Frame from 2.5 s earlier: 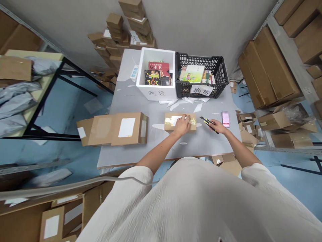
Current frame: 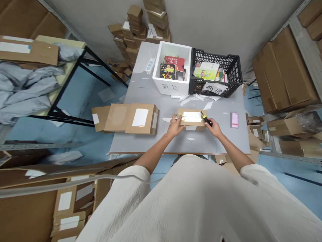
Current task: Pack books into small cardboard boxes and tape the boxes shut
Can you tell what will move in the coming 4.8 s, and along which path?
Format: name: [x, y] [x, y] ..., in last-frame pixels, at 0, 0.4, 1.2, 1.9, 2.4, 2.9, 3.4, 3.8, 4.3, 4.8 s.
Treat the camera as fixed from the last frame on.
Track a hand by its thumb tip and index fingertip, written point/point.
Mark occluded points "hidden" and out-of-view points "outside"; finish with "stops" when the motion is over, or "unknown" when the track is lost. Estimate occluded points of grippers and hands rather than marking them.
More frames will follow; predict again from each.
small taped cardboard box: [191, 119] [197, 127] [196, 119] [198, 118] [198, 113] stops
black and yellow utility knife: [207, 119] [213, 118] [212, 119] [216, 113] [207, 111] [196, 109] [196, 109] [197, 109] [201, 110] [211, 111]
left hand: [184, 127]/[182, 116] [186, 122]/[186, 115] [189, 130]/[184, 116] [184, 117]/[184, 110] [188, 122]/[192, 115] [188, 122]/[192, 115] [189, 122]/[192, 115] [189, 122]/[192, 115] [190, 119]/[191, 113] [190, 119]/[191, 111]
right hand: [205, 122]/[206, 120] [211, 120]/[212, 119] [210, 120]/[211, 122] [214, 112]/[214, 113] [206, 111]/[205, 111] [195, 110]/[195, 111] [196, 110]/[196, 111] [196, 110]/[196, 111] [201, 111]/[202, 113] [210, 112]/[210, 114]

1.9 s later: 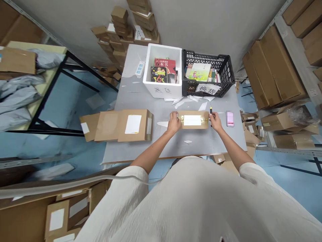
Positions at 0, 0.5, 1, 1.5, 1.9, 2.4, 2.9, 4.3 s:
small taped cardboard box: [194, 120] [193, 115] stops
black and yellow utility knife: [211, 114] [202, 112] [191, 111] [191, 111] [192, 111] [196, 112] [206, 112] [217, 114]
left hand: [179, 120]/[179, 113] [183, 125]/[187, 118] [184, 125]/[187, 117] [184, 125]/[187, 117] [185, 125]/[187, 118] [186, 122]/[186, 115] [186, 121]/[186, 113] [196, 122]/[198, 114]
right hand: [209, 113]/[209, 114] [201, 112]/[200, 112] [190, 112]/[190, 113] [191, 112]/[191, 113] [191, 112]/[191, 113] [196, 113]/[197, 115] [205, 114]/[205, 115] [217, 116]/[217, 116]

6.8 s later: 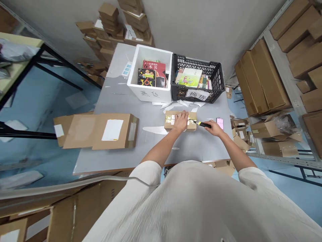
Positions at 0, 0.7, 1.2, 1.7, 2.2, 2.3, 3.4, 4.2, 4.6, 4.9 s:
small taped cardboard box: [181, 121] [180, 121] [180, 122] [181, 122] [181, 123] [181, 122] [179, 125] [175, 125] stops
black and yellow utility knife: [204, 124] [204, 123] [205, 122] [203, 119] [188, 115] [188, 116] [185, 113] [196, 126] [202, 126] [200, 126]
left hand: [187, 120]/[188, 112] [187, 120]/[187, 113] [187, 121]/[187, 114] [186, 126]/[186, 118] [175, 131]/[177, 128] [173, 129]/[176, 128] [187, 135]/[184, 122] [183, 136]/[187, 127] stops
right hand: [205, 128]/[202, 123] [204, 126]/[202, 122] [207, 124]/[205, 120] [202, 122]/[202, 118] [188, 119]/[187, 115] [190, 119]/[189, 117] [184, 116]/[185, 115] [195, 128]/[195, 128] [202, 129]/[201, 128] [202, 128]/[200, 127]

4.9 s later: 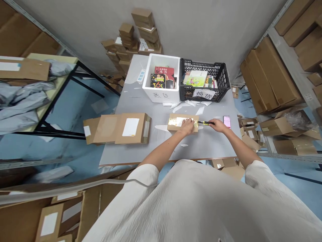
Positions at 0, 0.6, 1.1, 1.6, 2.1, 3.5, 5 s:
black and yellow utility knife: [207, 123] [203, 122] [208, 130] [207, 126] [206, 127] [212, 122] [211, 128]
left hand: [191, 132]/[194, 125] [191, 132]/[194, 123] [191, 131]/[194, 123] [190, 124]/[195, 118] [191, 125]/[195, 115] [191, 124]/[194, 117] [177, 130]/[178, 123]
right hand: [209, 124]/[207, 124] [206, 122]/[204, 122] [207, 131]/[207, 132] [208, 126]/[207, 128] [207, 130]/[205, 126] [212, 125]/[212, 121] [195, 127]/[196, 121]

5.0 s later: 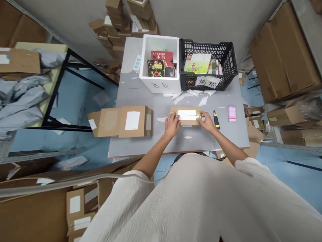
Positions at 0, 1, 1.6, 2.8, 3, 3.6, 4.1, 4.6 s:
left hand: [179, 122]/[180, 115] [178, 121]/[176, 111] [177, 126]/[180, 124] [180, 128]/[178, 106] [180, 128]/[178, 106] [180, 130]/[177, 107] stops
right hand: [198, 119]/[199, 112] [200, 112]/[199, 105] [197, 113]/[199, 106] [195, 117]/[197, 105] [197, 116]/[199, 104] [206, 115]/[211, 110] [188, 119]/[185, 116] [185, 124]/[183, 124]

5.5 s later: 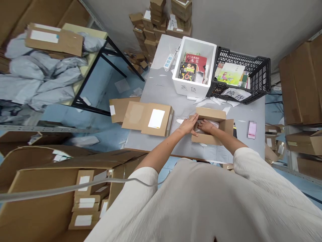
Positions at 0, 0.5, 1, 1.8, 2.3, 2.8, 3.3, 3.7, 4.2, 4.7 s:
small taped cardboard box: [208, 126] [209, 126] [209, 127] [208, 126] [206, 126] [206, 126] [208, 124] [207, 125] [204, 116] [195, 105]
item wrapped in white foam sheet: [209, 126] [210, 126] [210, 127] [245, 108] [235, 127] [231, 129] [236, 128] stops
left hand: [199, 137]/[199, 114] [200, 137]/[199, 114] [198, 136]/[200, 114] [196, 134]/[198, 113] [195, 134]/[198, 113] [194, 134]/[198, 115] [202, 137]/[203, 129] [200, 135]/[200, 135] [198, 126]/[197, 130] [188, 117]/[191, 116]
right hand: [201, 130]/[198, 130] [203, 131]/[200, 131] [205, 130]/[204, 131] [253, 108]/[253, 106] [240, 129]/[242, 128] [234, 131]/[237, 131] [231, 127]/[231, 122] [220, 135]/[219, 128] [218, 130]/[217, 123] [209, 118]/[207, 110]

